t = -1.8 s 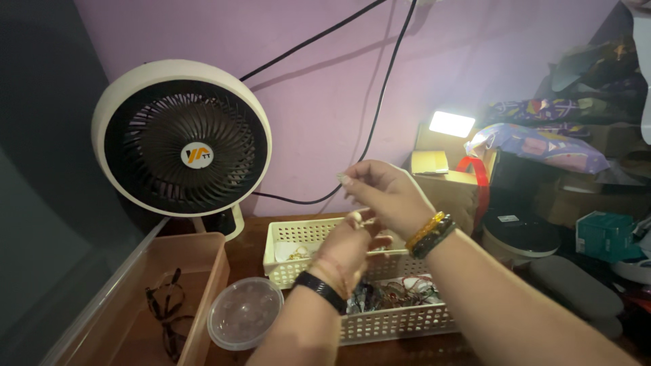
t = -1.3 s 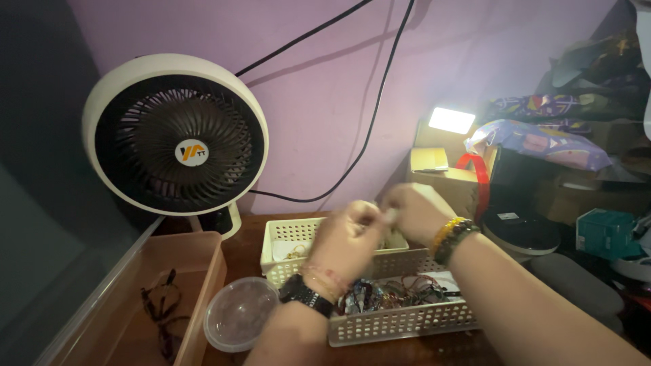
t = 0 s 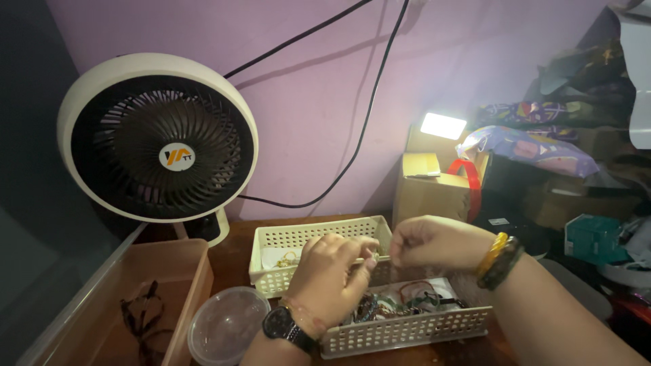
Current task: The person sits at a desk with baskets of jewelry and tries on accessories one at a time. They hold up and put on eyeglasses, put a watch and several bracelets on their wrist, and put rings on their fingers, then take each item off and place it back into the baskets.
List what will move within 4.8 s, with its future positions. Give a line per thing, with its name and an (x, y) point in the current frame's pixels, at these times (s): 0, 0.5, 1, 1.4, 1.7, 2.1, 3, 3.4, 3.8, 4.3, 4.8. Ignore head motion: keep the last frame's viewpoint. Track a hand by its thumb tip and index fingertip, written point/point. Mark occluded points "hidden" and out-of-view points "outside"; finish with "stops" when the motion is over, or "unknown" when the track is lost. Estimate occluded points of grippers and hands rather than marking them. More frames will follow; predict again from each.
blue beaded bracelet: (368, 305) (374, 287) (379, 270) (363, 248) (342, 233) (355, 241) (360, 218) (333, 241) (316, 272) stops
amber beaded bracelet: (491, 256) (422, 290) (473, 266) (461, 267) (441, 273) (447, 276) (457, 288) (458, 306) (443, 325) (447, 330) (452, 315)
left hand: (368, 265)/(372, 251) (355, 278)/(357, 270) (374, 272)/(368, 266) (350, 240)/(354, 244) (313, 213)/(331, 222) (340, 221)/(353, 227) (345, 210)/(367, 196) (347, 198)/(281, 172) (346, 204)/(315, 167) (365, 224)/(349, 202) (367, 245)/(365, 232)
right hand: (399, 262)/(395, 262) (370, 295)/(374, 286) (375, 243)/(377, 245) (369, 230)/(370, 233) (359, 229)/(349, 229) (362, 234)/(351, 233) (363, 237)/(365, 231) (357, 273)/(362, 273) (338, 303)/(347, 298) (349, 288)/(332, 253) (343, 284)/(321, 266)

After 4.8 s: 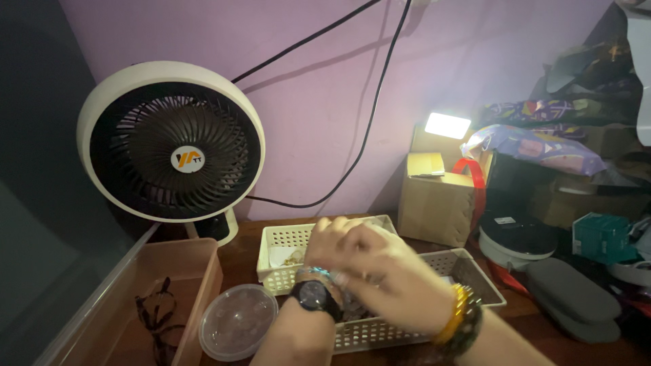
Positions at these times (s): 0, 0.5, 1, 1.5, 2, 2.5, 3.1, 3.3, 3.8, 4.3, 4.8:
blue beaded bracelet: (319, 272) (310, 296) (309, 299) (300, 302) (292, 300) (294, 302) (298, 290) (304, 285) (317, 306) (305, 298) (306, 298)
pale lilac crystal bracelet: hidden hidden hidden (385, 273) (409, 287) (387, 240) (396, 274) (403, 263) (433, 241) (426, 278) (442, 266)
amber beaded bracelet: (453, 313) (454, 281) (415, 294) (500, 280) (519, 280) (476, 291) (429, 288) (423, 279) (439, 247) (435, 282) (453, 271)
left hand: (371, 244)/(369, 231) (358, 253)/(356, 251) (355, 247)/(356, 238) (373, 261)/(371, 241) (348, 244)/(355, 233) (366, 236)/(374, 219) (376, 227)/(398, 242) (368, 238)/(376, 238) (407, 254)/(424, 253) (353, 255)/(354, 252) (357, 262)/(357, 255)
right hand: (345, 282)/(323, 264) (405, 302)/(416, 292) (371, 303)/(375, 294) (400, 261)/(408, 263) (408, 278)/(406, 280) (428, 233)/(413, 237) (455, 235)/(339, 167) (446, 209)/(340, 155) (384, 164)/(375, 165) (377, 290)/(368, 283) (374, 284)/(382, 279)

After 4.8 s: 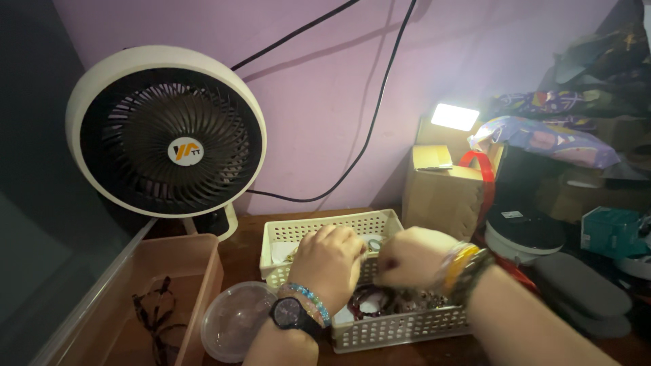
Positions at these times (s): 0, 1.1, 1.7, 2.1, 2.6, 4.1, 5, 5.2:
blue beaded bracelet: (309, 298) (305, 307) (325, 307) (346, 276) (322, 281) (327, 268) (309, 281) (320, 284)
pale lilac crystal bracelet: (449, 264) (482, 261) (450, 272) (445, 296) (480, 275) (463, 265) (460, 252) (425, 285)
dark multicolored beaded bracelet: (368, 301) (393, 240) (361, 218) (360, 240) (324, 275) (336, 265) (314, 273) (324, 277)
thin black bracelet: hidden (369, 304) (369, 304) (369, 304) (369, 304) (382, 237) (452, 252) (419, 285)
amber beaded bracelet: (460, 269) (488, 269) (455, 281) (454, 302) (488, 282) (466, 271) (470, 257) (436, 288)
left hand: (361, 261)/(362, 254) (381, 240)/(391, 238) (373, 230)/(351, 176) (432, 207)/(322, 139) (368, 224)/(361, 218) (372, 208)/(380, 201) (353, 222)/(348, 214) (371, 237)/(367, 236)
right hand: (379, 283)/(386, 278) (394, 221)/(388, 227) (371, 228)/(364, 227) (359, 275)/(355, 267) (383, 266)/(383, 268) (415, 204)/(369, 173) (390, 264)/(384, 259) (371, 310)/(370, 300)

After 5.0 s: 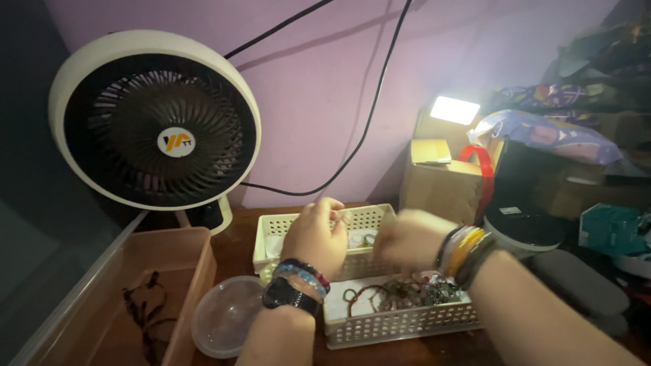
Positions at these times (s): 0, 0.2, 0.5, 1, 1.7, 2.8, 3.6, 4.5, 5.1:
blue beaded bracelet: (302, 277) (313, 279) (316, 284) (309, 283) (308, 293) (309, 278) (297, 290) (296, 285) (303, 283)
pale lilac crystal bracelet: (455, 247) (419, 281) (431, 280) (468, 262) (438, 264) (424, 280) (457, 268) (432, 254) hidden
dark multicolored beaded bracelet: (306, 268) (317, 272) (319, 277) (315, 276) (310, 287) (311, 271) (301, 284) (299, 278) (306, 277)
thin black bracelet: (447, 247) (413, 281) (424, 281) (460, 260) (432, 263) (418, 279) (455, 263) (426, 249) (440, 247)
dark red beaded bracelet: (367, 301) (367, 301) (369, 294) (370, 280) (358, 217) (315, 267) (304, 278) (302, 272) (309, 270)
thin gold ring: hidden hidden hidden hidden hidden hidden (359, 205) (334, 196) hidden
amber beaded bracelet: (465, 252) (430, 284) (441, 284) (478, 267) (446, 269) (434, 284) (464, 274) (438, 258) (451, 254)
left hand: (347, 216)/(342, 208) (366, 232)/(361, 231) (369, 239)/(368, 234) (375, 236)/(374, 234) (363, 208)/(365, 163) (357, 229)/(352, 231) (345, 199)/(331, 177) (336, 193)/(292, 163) (289, 170)/(332, 143)
right hand: (384, 259)/(378, 254) (364, 306)/(364, 295) (389, 289)/(388, 280) (382, 261)/(383, 260) (363, 215)/(352, 226) (378, 293)/(362, 290) (368, 215)/(374, 214) (349, 202)/(336, 196) (365, 204)/(351, 206)

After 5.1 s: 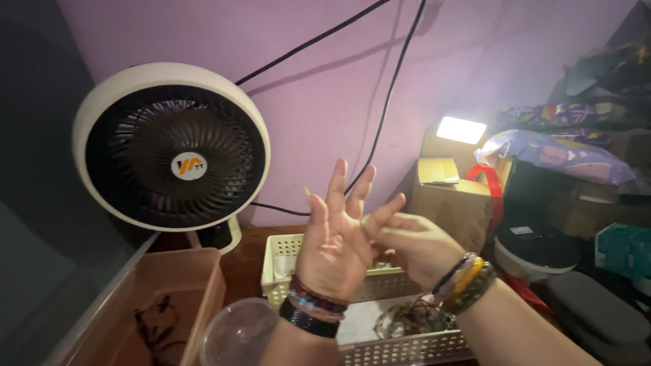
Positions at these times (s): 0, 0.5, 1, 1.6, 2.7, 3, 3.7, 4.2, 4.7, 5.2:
blue beaded bracelet: (314, 306) (318, 302) (320, 299) (323, 301) (307, 310) (306, 308) (307, 309) (295, 293) (297, 286) (296, 287)
dark multicolored beaded bracelet: (317, 300) (308, 297) (322, 292) (325, 294) (310, 303) (309, 302) (310, 303) (299, 286) (299, 280) (298, 280)
thin black bracelet: (453, 273) (448, 250) hidden hidden (429, 251) (425, 250) (423, 245) (425, 244) hidden hidden
dark red beaded bracelet: (320, 294) (310, 290) (326, 288) (328, 290) (314, 298) (312, 297) (313, 298) (302, 281) stops
thin gold ring: hidden hidden (319, 235) (323, 236) hidden hidden hidden hidden (288, 238) (288, 234)
pale green ring: hidden hidden hidden hidden (348, 213) (338, 218) (341, 206) (321, 219) (302, 231) (303, 227)
amber beaded bracelet: (465, 280) (463, 252) (402, 245) (398, 248) (440, 258) (436, 254) (435, 251) (437, 247) (389, 246) (381, 253)
left hand: (302, 195)/(344, 167) (292, 192)/(356, 170) (364, 251)/(356, 214) (366, 251)/(362, 212) (316, 213)/(320, 192) (299, 212)/(313, 184) (288, 211)/(331, 188) (324, 201)/(344, 185) (318, 248)/(317, 221) (315, 241)/(319, 205)
right hand: (377, 227)/(362, 228) (360, 249)/(353, 260) (377, 259)/(382, 255) (371, 260)/(376, 253) (355, 220)/(354, 218) (352, 220)/(357, 196) (350, 208)/(357, 189) (353, 225)/(355, 199) (343, 265)/(340, 265) (339, 270)/(335, 267)

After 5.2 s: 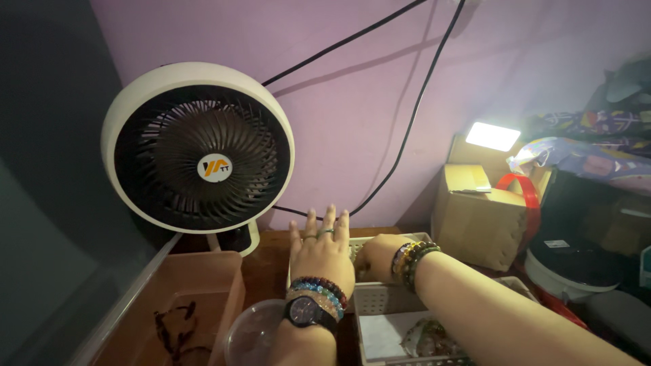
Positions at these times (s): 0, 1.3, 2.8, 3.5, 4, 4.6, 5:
blue beaded bracelet: (318, 293) (323, 293) (331, 281) (324, 299) (321, 303) (313, 302) (313, 305)
dark multicolored beaded bracelet: (320, 286) (326, 286) (336, 276) (327, 292) (324, 296) (317, 295) (316, 298)
thin black bracelet: hidden hidden (488, 270) (464, 276) (439, 272) (418, 284) (435, 268)
dark red beaded bracelet: (323, 282) (330, 283) (341, 275) (331, 288) (328, 292) (321, 291) (320, 293)
pale green ring: (328, 231) hidden hidden (351, 242) (344, 248) (335, 249) (332, 231)
cream perforated basket: (364, 268) (364, 267) (386, 294) (384, 296) stops
amber beaded bracelet: (406, 260) (436, 261) (505, 273) (479, 278) (452, 273) (429, 284) (449, 271)
left hand: (338, 246)/(343, 208) (366, 263)/(356, 266) (394, 272)/(381, 271) (378, 265)/(374, 264) (368, 270)/(366, 265) (353, 266)/(356, 265) (357, 245)/(357, 240)
right hand: (362, 277)/(357, 273) (378, 275)/(380, 271) (416, 280)/(411, 274) (410, 294)/(412, 291) (397, 291)/(394, 292) (378, 305)/(366, 302) (376, 289)/(376, 289)

